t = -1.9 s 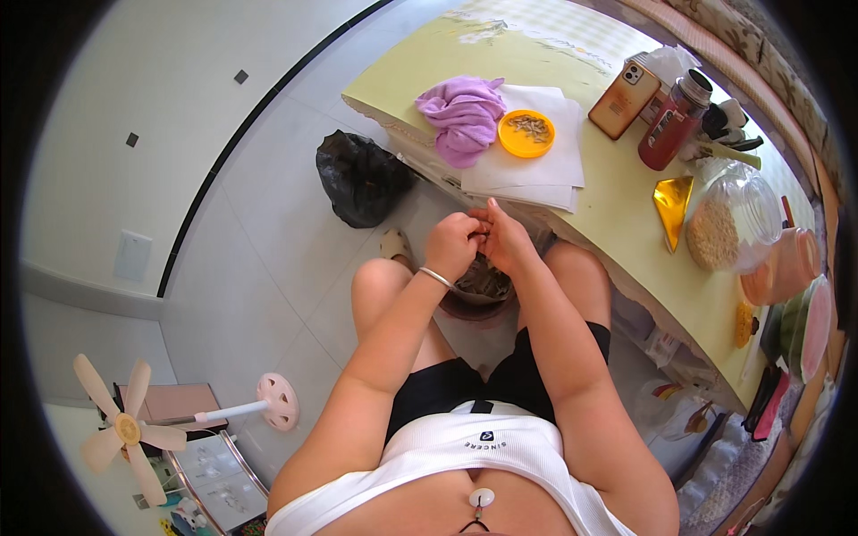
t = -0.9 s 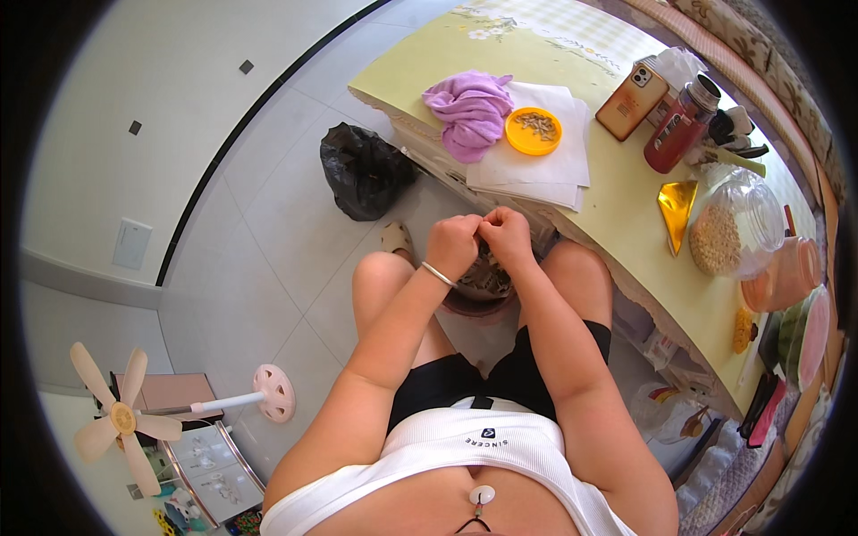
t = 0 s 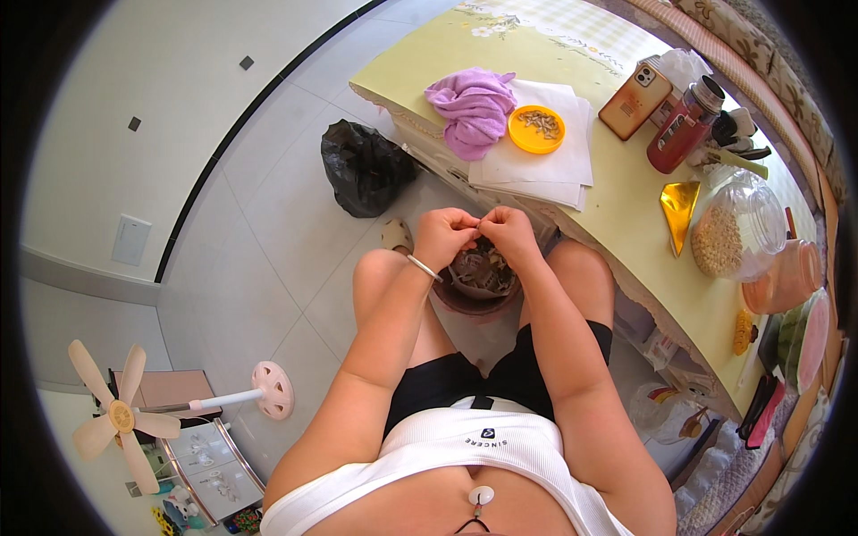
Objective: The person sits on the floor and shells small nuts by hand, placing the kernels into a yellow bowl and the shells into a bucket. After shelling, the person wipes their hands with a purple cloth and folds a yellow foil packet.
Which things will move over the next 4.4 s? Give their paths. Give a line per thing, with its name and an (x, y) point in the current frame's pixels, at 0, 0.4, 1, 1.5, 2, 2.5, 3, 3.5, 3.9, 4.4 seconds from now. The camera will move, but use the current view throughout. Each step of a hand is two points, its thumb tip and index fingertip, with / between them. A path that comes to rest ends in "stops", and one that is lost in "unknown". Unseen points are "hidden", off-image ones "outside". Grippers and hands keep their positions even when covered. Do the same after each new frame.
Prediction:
small yellow bowl: (536, 130) (536, 130) (536, 130) (536, 130) (532, 141) (478, 185) (484, 205) (485, 201) (472, 193) (434, 174)
handful of seed kernels: (540, 125) (540, 125) (540, 125) (540, 125) (537, 135) (478, 173) (499, 213) (501, 212) (505, 208) (517, 211)
left hand: (476, 229)/(479, 223) (470, 216)/(471, 217) (478, 229)/(477, 224) (492, 236)/(489, 229) (490, 215)/(493, 213) (459, 192)/(470, 196) (484, 223)/(480, 217) (487, 230)/(474, 221) (463, 210)/(466, 209) (406, 191)/(421, 189)
right hand: (480, 225)/(482, 228) (484, 225)/(487, 225) (491, 206)/(493, 209) (541, 133)/(563, 111) (530, 166)/(557, 116) (500, 182)/(512, 160) (527, 192)/(504, 182) (527, 193)/(506, 183) (534, 192)/(513, 178) (546, 178)/(521, 158)

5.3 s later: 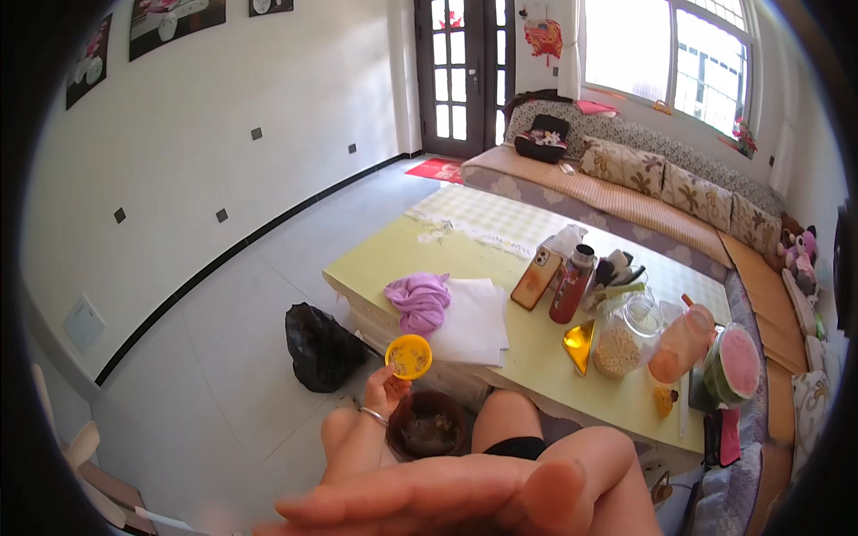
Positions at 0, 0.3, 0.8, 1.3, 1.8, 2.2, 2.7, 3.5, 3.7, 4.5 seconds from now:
small yellow bowl: (408, 356) (432, 368) (537, 357) (550, 349) stops
purple cloth: (418, 300) (418, 300) (418, 300) (425, 294) (401, 270) (455, 438) (563, 525) (379, 267) (383, 269) (385, 275)
gold foil sheet with white backing: (466, 319) (466, 319) (466, 319) (466, 319) (466, 319) (466, 319) (466, 319) (466, 319) (452, 320) (466, 336)
left hand: (388, 363)/(398, 365) (408, 372)/(413, 377) (525, 352)/(522, 356) (438, 315)/(426, 285) (389, 265)/(385, 252) (343, 499)/(396, 453) outside/(510, 524) (374, 258)/(368, 240) (416, 290)/(408, 273) (450, 377)/(450, 337)
right hand: (639, 375)/(300, 481) (599, 399)/(383, 476) (501, 393)/(482, 405) (511, 378)/(503, 380) (496, 359)/(509, 325) (557, 444)/(553, 383) outside (461, 391)/(459, 368) (487, 364)/(486, 342) (502, 333)/(510, 320)

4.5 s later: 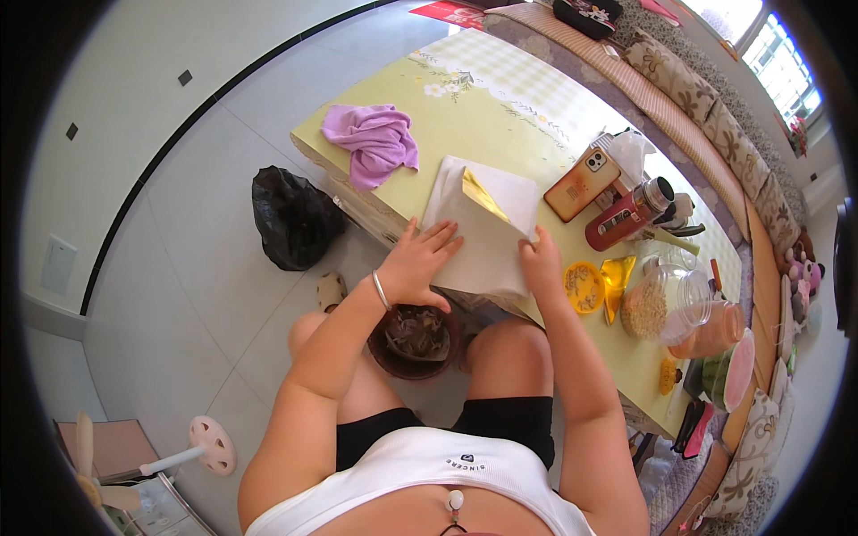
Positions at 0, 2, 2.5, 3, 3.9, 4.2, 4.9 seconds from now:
gold foil sheet with white backing: (476, 234) (479, 219) (471, 225) (475, 226) (474, 224) (471, 222) (472, 213)
left hand: (451, 294)/(458, 240) (439, 219)/(435, 192) (430, 222)/(436, 212) (445, 221)/(453, 209) (432, 232)/(427, 199) (440, 212)/(441, 185) (440, 195)/(440, 190)
right hand: (523, 241)/(534, 223) (520, 223)/(527, 231) (518, 226)/(526, 237) (515, 228)/(524, 237) (510, 249)/(525, 223) (512, 229)/(523, 210) (515, 225)/(532, 208)

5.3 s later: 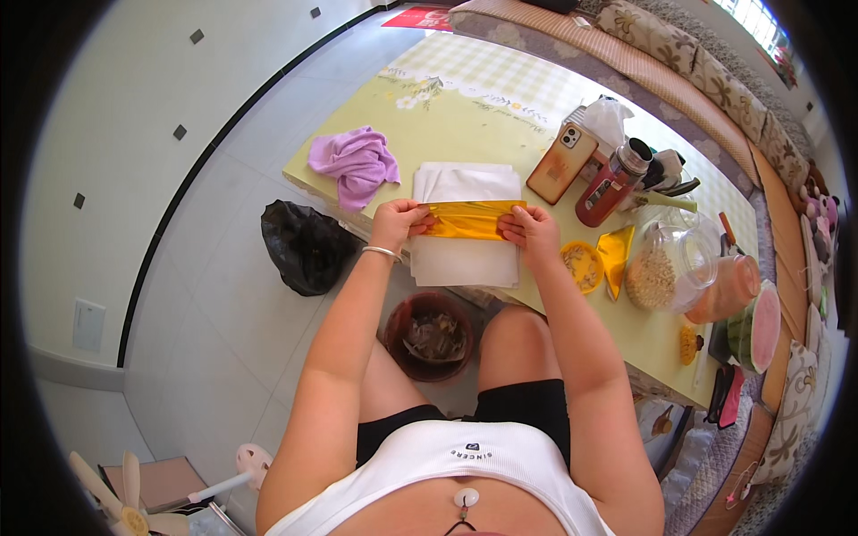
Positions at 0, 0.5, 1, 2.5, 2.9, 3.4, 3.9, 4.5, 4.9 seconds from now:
gold foil sheet with white backing: (468, 220) (468, 232) (469, 236) (482, 229) (494, 230) (480, 239) (468, 237) stops
left hand: (427, 208)/(428, 209) (427, 225)/(420, 227) (426, 231)/(417, 231) (464, 247)/(457, 242) (464, 239)/(469, 236) (466, 235)/(453, 221) (451, 285)/(450, 278) (444, 272)/(440, 261) (423, 234)/(409, 215)
right hand: (515, 206)/(516, 212) (514, 229)/(519, 235) (516, 242)/(522, 247) (518, 250)/(514, 245) (521, 274)/(513, 235) (517, 268)/(504, 255) (497, 275)/(494, 251) (507, 251)/(510, 249) (504, 250)/(504, 246)

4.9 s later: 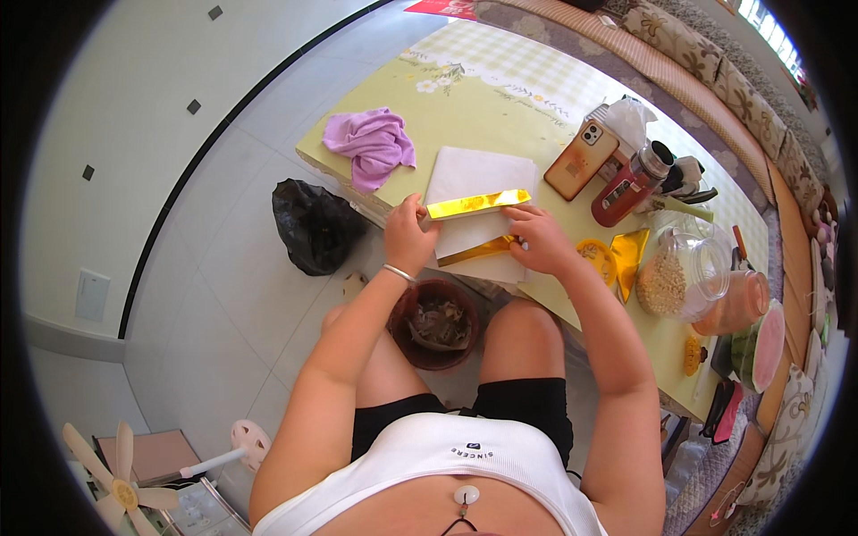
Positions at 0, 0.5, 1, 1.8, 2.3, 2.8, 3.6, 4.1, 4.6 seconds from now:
gold foil sheet with white backing: (476, 225) (472, 225) (478, 219) (480, 212) (474, 213) (474, 215) (466, 203) stops
left hand: (436, 220)/(423, 199) (419, 210)/(424, 200) (451, 228)/(444, 219) (494, 261)/(483, 219) (497, 268)/(490, 223) (446, 257)/(443, 222) (477, 233)/(472, 231) (472, 218)/(464, 224) (462, 222)/(458, 222)
right hand: (517, 242)/(517, 238) (512, 238)/(513, 235) (509, 213)/(512, 207) (514, 197)/(524, 202) (498, 200)/(506, 178) (491, 245)/(510, 201) (505, 231)/(504, 223) (473, 266)/(486, 217) (468, 269)/(475, 218)

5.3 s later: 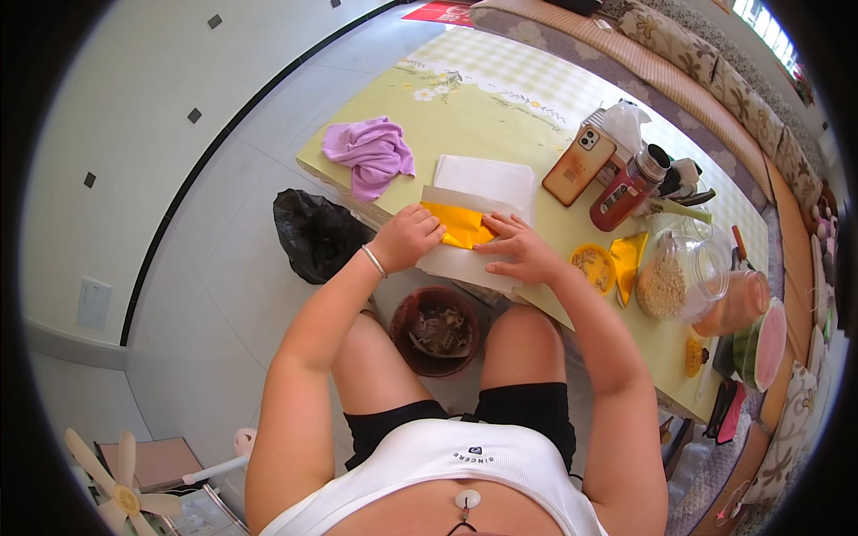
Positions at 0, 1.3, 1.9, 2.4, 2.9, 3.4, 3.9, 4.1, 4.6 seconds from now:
gold foil sheet with white backing: (463, 222) (469, 230) (471, 229) (471, 231) (473, 234) (476, 233) stops
left hand: (431, 240)/(442, 229) (448, 237)/(444, 224) (442, 239)/(437, 232) (451, 265)/(456, 241) (451, 229)/(443, 214) (455, 230)/(456, 218) (469, 242)/(467, 226) (460, 254)/(459, 232) (452, 244)/(452, 235)
right hand: (492, 269)/(480, 248) (473, 243)/(484, 243) (472, 243)/(463, 229) (470, 242)/(465, 228) (499, 222)/(488, 190) (493, 215)/(477, 206) (500, 229)/(488, 214) (498, 243)/(491, 214) (512, 231)/(509, 204)

